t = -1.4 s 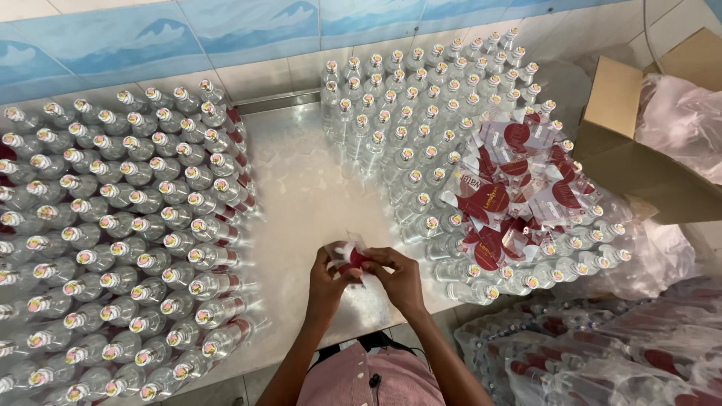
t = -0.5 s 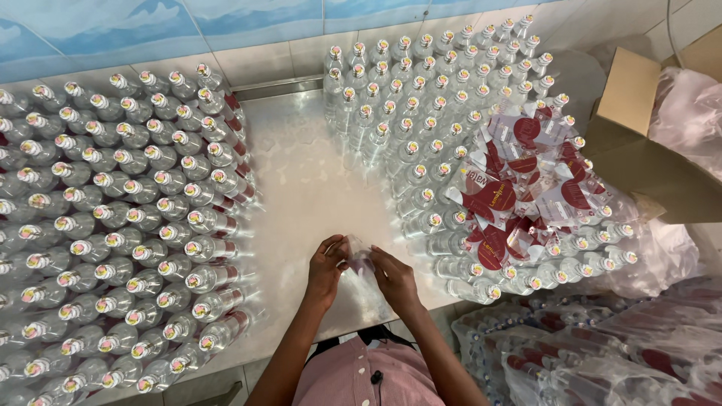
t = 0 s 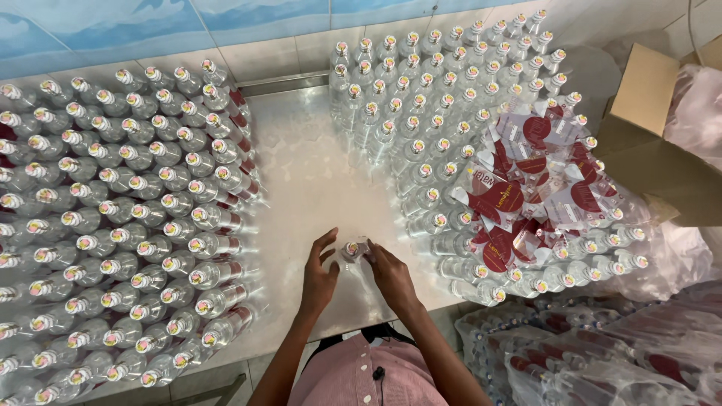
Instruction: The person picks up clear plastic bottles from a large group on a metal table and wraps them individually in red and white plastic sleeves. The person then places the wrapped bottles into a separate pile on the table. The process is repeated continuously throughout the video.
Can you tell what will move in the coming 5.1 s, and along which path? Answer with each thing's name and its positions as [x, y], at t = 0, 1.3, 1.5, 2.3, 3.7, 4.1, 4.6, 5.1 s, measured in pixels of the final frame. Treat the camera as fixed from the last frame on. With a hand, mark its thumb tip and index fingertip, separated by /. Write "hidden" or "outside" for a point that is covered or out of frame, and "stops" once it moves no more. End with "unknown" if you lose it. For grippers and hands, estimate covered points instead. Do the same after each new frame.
clear capped plastic bottle: [353, 251] [354, 252] [353, 251] [352, 251] [240, 206] stops
red and white plastic sleeve: [353, 253] [353, 257] [352, 256] [352, 256] [250, 209] stops
clear capped plastic bottle: [426, 224] [426, 224] [426, 224] [426, 224] [417, 229] [363, 257] [364, 259] [359, 264]
red and white plastic sleeve: [495, 194] [495, 194] [495, 194] [495, 194] [495, 194] [495, 194] [500, 188] [427, 221]
left hand: [337, 266]/[336, 229] [360, 259]/[354, 236] [358, 257]/[352, 236] [360, 256]/[353, 238] [362, 253]/[355, 227] [369, 270]/[357, 240] [370, 270]/[356, 242] [380, 263]/[377, 239]
right hand: [367, 257]/[367, 242] [351, 265]/[358, 227] [348, 265]/[355, 230] [345, 266]/[351, 234] [411, 230]/[420, 222] [360, 259]/[368, 249] [487, 226]/[476, 193] [423, 227]/[421, 225]

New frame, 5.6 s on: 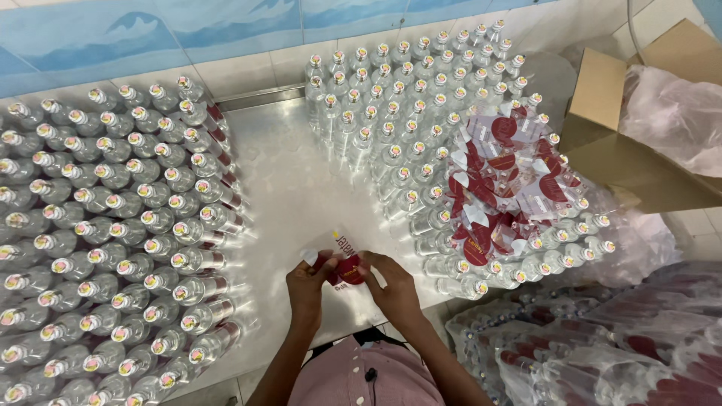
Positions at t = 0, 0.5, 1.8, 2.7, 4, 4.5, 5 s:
clear capped plastic bottle: [339, 271] [332, 276] [351, 262] [351, 264] [228, 243] stops
red and white plastic sleeve: [341, 263] [346, 265] [351, 263] [351, 270] [239, 244] stops
clear capped plastic bottle: [400, 204] [400, 204] [400, 204] [400, 204] [400, 204] [391, 211] [348, 249]
left hand: [336, 259]/[331, 255] [357, 280]/[330, 249] [361, 273]/[341, 237] [356, 269]/[347, 246] [220, 245]/[204, 235] [283, 258]/[252, 242] [352, 269]/[333, 240]
right hand: [360, 270]/[361, 254] [360, 270]/[362, 255] [367, 266]/[367, 251] [342, 279]/[349, 246] [460, 214]/[457, 202] [386, 210]/[394, 204] [338, 256]/[343, 243]

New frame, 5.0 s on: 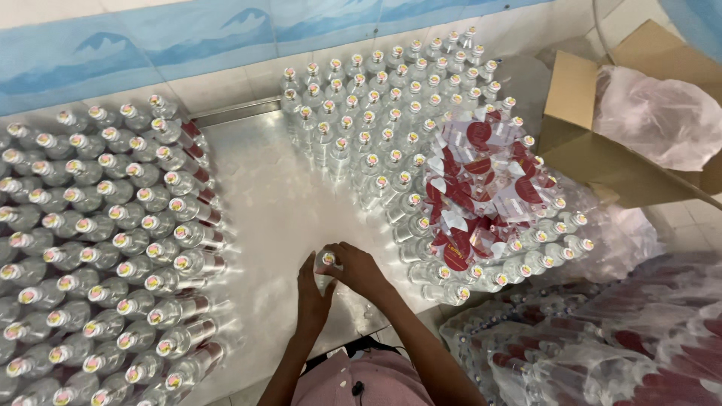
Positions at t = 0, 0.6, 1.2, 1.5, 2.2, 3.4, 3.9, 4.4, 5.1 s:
red and white plastic sleeve: hidden hidden [449, 204] [368, 245] [328, 272] [330, 261] [332, 262] [331, 267] [331, 269]
left hand: [333, 281]/[313, 253] [322, 276]/[303, 251] [342, 281]/[342, 264] [369, 259]/[370, 249] [344, 275]/[328, 265] [305, 267]/[302, 253] [343, 273]/[323, 242] [338, 279]/[318, 245] [338, 269]/[329, 248]
right hand: [317, 269]/[323, 256] [472, 200]/[472, 196] [454, 214]/[453, 209] [377, 268]/[374, 265] [340, 277]/[343, 256] [350, 260]/[345, 254] [351, 261]/[348, 255] [324, 280]/[332, 238] [326, 278]/[328, 246]

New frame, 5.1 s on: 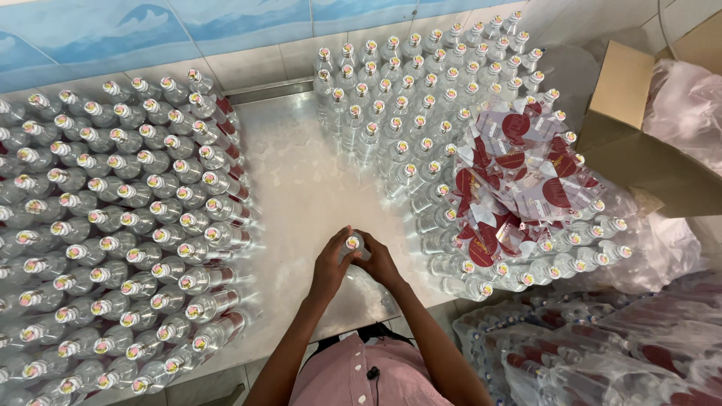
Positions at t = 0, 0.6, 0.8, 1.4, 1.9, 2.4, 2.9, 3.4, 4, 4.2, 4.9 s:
clear capped plastic bottle: [353, 246] [313, 252] [255, 261] [230, 261] stops
red and white plastic sleeve: [353, 251] [322, 253] [261, 262] [243, 260] stops
clear capped plastic bottle: [400, 180] [400, 180] [400, 180] [400, 180] [400, 180] [400, 180] [397, 181] [345, 241] stops
red and white plastic sleeve: hidden hidden hidden hidden [502, 142] [367, 206] [311, 244] [310, 245] [340, 233] [348, 229] [349, 242]
left hand: [360, 252]/[353, 230] [314, 261]/[301, 242] [259, 263]/[245, 249] [226, 268]/[207, 250] [283, 258]/[272, 240] [352, 217]/[345, 202] [308, 243]/[300, 237] [307, 241]/[298, 240] [349, 236]/[333, 221] [313, 229]/[325, 223] [336, 243]/[335, 232]
right hand: [347, 260]/[352, 229] [346, 264]/[353, 230] [417, 243]/[416, 228] [497, 166]/[507, 142] [501, 134]/[496, 140] [388, 215]/[385, 214] [392, 175]/[403, 172] [336, 248]/[344, 234] [349, 236]/[349, 221] [363, 234]/[365, 223] [368, 246]/[363, 246]

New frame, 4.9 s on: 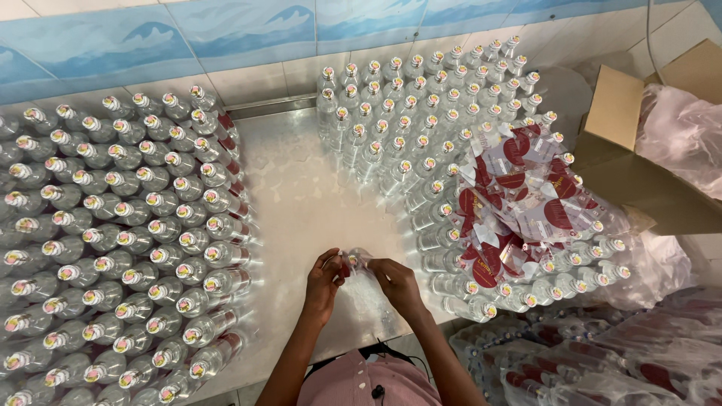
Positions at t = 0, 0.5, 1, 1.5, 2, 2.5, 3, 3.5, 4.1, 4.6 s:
clear capped plastic bottle: [354, 263] [352, 266] [352, 265] [351, 264] [334, 279] [242, 308] [230, 283] [230, 283] hidden hidden
red and white plastic sleeve: [353, 263] [357, 271] [353, 267] [352, 269] [339, 281] [251, 303] [243, 279] [243, 279] hidden hidden
clear capped plastic bottle: [396, 178] [396, 178] [396, 178] [396, 178] [396, 178] [396, 178] [396, 178] [377, 216] [362, 271] [361, 273]
left hand: [339, 263]/[337, 251] [354, 281]/[352, 240] [352, 280]/[342, 240] [356, 276]/[349, 249] [340, 283]/[330, 264] [244, 315]/[230, 302] [250, 307]/[239, 286] [309, 303]/[304, 285] [357, 292]/[348, 260] [352, 292]/[344, 262]
right hand: [373, 266]/[367, 266] [372, 269]/[369, 265] [343, 281]/[357, 235] [343, 281]/[348, 244] [328, 296]/[331, 256] [410, 265]/[411, 249] [437, 243]/[437, 232] [371, 215]/[377, 204] [361, 280]/[368, 257] [551, 238]/[547, 232]

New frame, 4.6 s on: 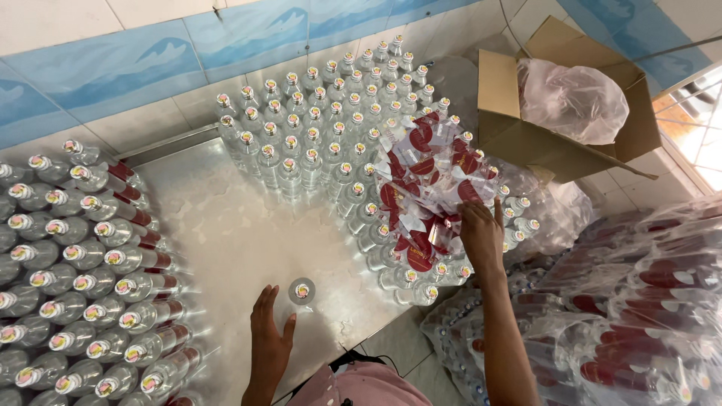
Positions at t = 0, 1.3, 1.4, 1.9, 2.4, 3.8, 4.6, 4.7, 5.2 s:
clear capped plastic bottle: [301, 291] [301, 291] [301, 291] [301, 291] [301, 291] [304, 294] [301, 296] [299, 301] [196, 390]
red and white plastic sleeve: [470, 197] [294, 283] [298, 281] [305, 304] [298, 294] [307, 298] [305, 300] [304, 304] [202, 380]
left hand: [291, 315]/[276, 287] [267, 294]/[272, 280] [257, 296]/[279, 288] [287, 292]/[282, 283] [286, 313]/[281, 282] [309, 297]/[299, 279] [308, 299]/[297, 284] [304, 304]/[295, 289] [199, 401]/[179, 388]
right hand: [460, 213]/[457, 208] [306, 290]/[308, 274] [307, 289]/[307, 274] [320, 297]/[313, 289] [311, 295]/[306, 286] [297, 310]/[299, 274] [297, 312]/[296, 278] [293, 317]/[292, 282] [279, 341]/[268, 313]

